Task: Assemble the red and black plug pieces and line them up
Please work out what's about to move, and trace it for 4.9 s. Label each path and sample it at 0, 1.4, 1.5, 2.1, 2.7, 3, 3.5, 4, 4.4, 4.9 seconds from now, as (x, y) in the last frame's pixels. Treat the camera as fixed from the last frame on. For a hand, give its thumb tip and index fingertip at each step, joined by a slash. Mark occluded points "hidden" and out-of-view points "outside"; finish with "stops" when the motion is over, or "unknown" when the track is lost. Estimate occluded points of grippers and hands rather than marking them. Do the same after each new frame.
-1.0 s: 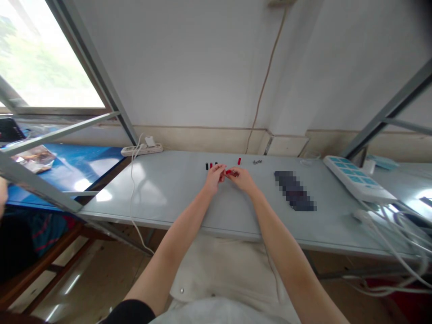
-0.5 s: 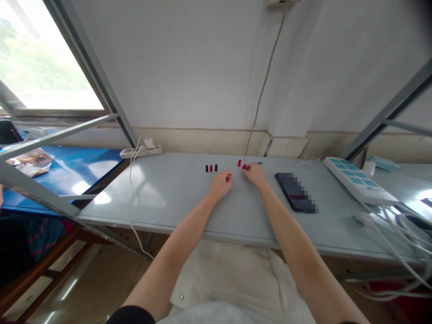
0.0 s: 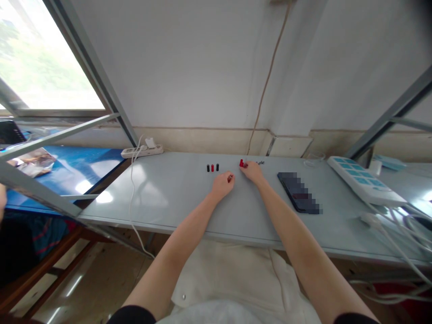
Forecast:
black plug piece: (217, 167) (218, 167) (219, 167) (231, 168) (232, 168) (230, 169) (225, 167) (219, 164) (226, 171) (231, 175)
left hand: (234, 177)/(234, 179) (223, 173)/(217, 163) (222, 172)/(218, 164) (229, 167)/(229, 166) (229, 166)/(229, 166) (226, 165)/(228, 172) (218, 160)/(222, 172) (214, 161)/(217, 167) (226, 166)/(227, 169) (229, 169)/(231, 169)
right hand: (242, 168)/(243, 169) (246, 171)/(249, 173) (243, 171)/(244, 173) (238, 164)/(238, 175) (238, 166)/(238, 173) (236, 167)/(237, 174) (235, 167)/(234, 171) (237, 168)/(236, 167) (229, 172)/(228, 171) (228, 176)/(229, 178)

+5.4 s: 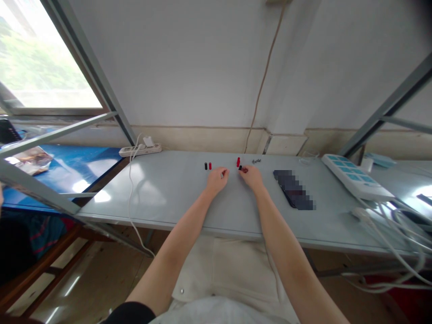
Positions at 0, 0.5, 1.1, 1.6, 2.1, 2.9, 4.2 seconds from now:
red plug piece: (210, 167) (210, 167) (210, 167) (210, 167) (216, 165) (225, 163) (236, 167)
left hand: (229, 171)/(229, 173) (232, 174)/(232, 179) (232, 176)/(232, 181) (221, 172)/(217, 162) (215, 169)/(213, 164) (224, 163)/(223, 163) (240, 168)/(239, 167)
right hand: (240, 171)/(240, 172) (239, 169)/(239, 170) (243, 170)/(243, 169) (242, 169)/(243, 170) (238, 166)/(241, 169) (231, 163)/(231, 165) (245, 172)/(245, 172)

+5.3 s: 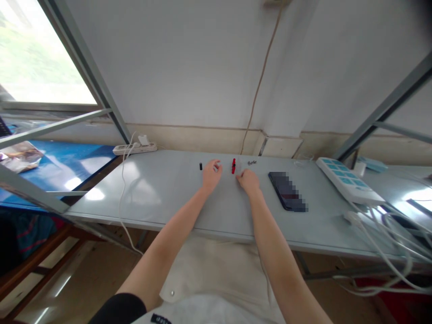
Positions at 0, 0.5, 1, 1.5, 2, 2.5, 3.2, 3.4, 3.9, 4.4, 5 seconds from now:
black plug piece: (201, 167) (208, 166) (222, 167) (219, 164) (219, 165) (209, 162) (232, 168) (231, 171) (234, 174) (234, 174) (230, 166)
left hand: (221, 166)/(220, 161) (207, 163)/(207, 164) (220, 168)/(221, 167) (217, 164)/(217, 165) (217, 165)/(217, 166) (208, 159)/(206, 163) (236, 171)/(234, 170) (236, 173)/(233, 172) (235, 178)/(233, 177) (233, 177)/(236, 171) (227, 166)/(225, 166)
right hand: (238, 176)/(242, 176) (221, 171)/(222, 174) (228, 163)/(228, 173) (224, 165)/(225, 167) (223, 165)/(222, 173) (224, 168)/(225, 169) (237, 173)/(238, 174) (240, 177)/(241, 178) (239, 178)/(239, 177) (239, 179)/(240, 177) (235, 179)/(235, 178)

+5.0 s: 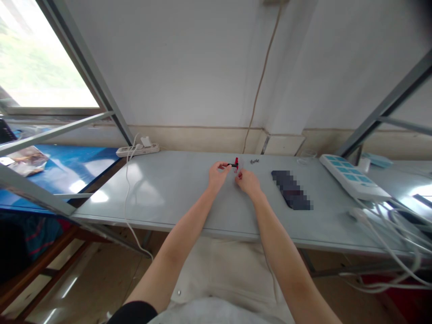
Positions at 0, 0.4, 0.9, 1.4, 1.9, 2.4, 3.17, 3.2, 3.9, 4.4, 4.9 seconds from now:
black plug piece: (234, 166) (232, 166) (230, 166) (234, 169) (217, 165) (198, 166) stops
left hand: (230, 166)/(228, 165) (229, 165)/(227, 165) (228, 164)/(226, 163) (231, 168)/(230, 167) (218, 168)/(217, 168) (199, 171)/(198, 169) (199, 170)/(195, 169) (199, 170)/(195, 169) (234, 175)/(238, 165) (230, 173)/(230, 172) (227, 170)/(226, 168)
right hand: (238, 178)/(238, 178) (239, 177)/(240, 176) (237, 175)/(237, 173) (235, 173)/(235, 171) (234, 170)/(234, 168) (247, 157)/(246, 157) (249, 171)/(249, 171) (249, 171)/(248, 171) (242, 175)/(244, 173) (241, 174)/(243, 172) (237, 175)/(236, 174)

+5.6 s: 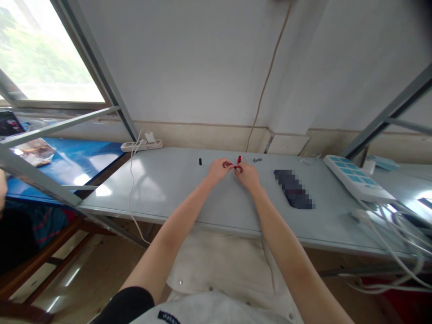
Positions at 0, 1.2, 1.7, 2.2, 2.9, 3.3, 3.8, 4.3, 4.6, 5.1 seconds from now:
black plug piece: (239, 165) (239, 165) (239, 165) (239, 165) (234, 161) (230, 163) (232, 165) (233, 168) (233, 169) (220, 158)
red plug piece: (235, 167) (205, 162) stops
left hand: (234, 166)/(233, 166) (203, 161)/(206, 160) (209, 159)/(211, 153) (239, 172)/(242, 160) (231, 164)/(229, 163) (227, 166)/(225, 165) (230, 166)/(228, 163) (232, 170)/(230, 167) (233, 171)/(231, 169) (220, 155)/(219, 154)
right hand: (237, 170)/(236, 168) (236, 168)/(235, 165) (242, 166)/(242, 167) (246, 170)/(249, 170) (244, 169)/(247, 168) (244, 169)/(244, 169) (239, 172)/(239, 171) (237, 171)/(236, 169) (237, 172)/(235, 171) (233, 169)/(233, 166)

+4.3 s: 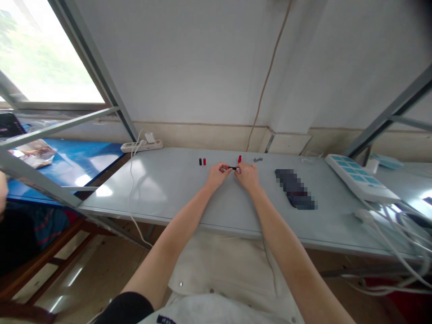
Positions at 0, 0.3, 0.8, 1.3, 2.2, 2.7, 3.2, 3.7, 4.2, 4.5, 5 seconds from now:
black plug piece: (234, 168) (233, 170) (220, 158) (208, 161) stops
left hand: (232, 170)/(230, 168) (233, 172)/(231, 170) (220, 155)/(219, 155) (208, 160)/(208, 158) (209, 160)/(209, 158) (209, 160)/(209, 159) (219, 156)/(218, 152) (237, 167)/(242, 156) (237, 166)/(237, 165) (230, 168)/(229, 167) (230, 168)/(227, 168)

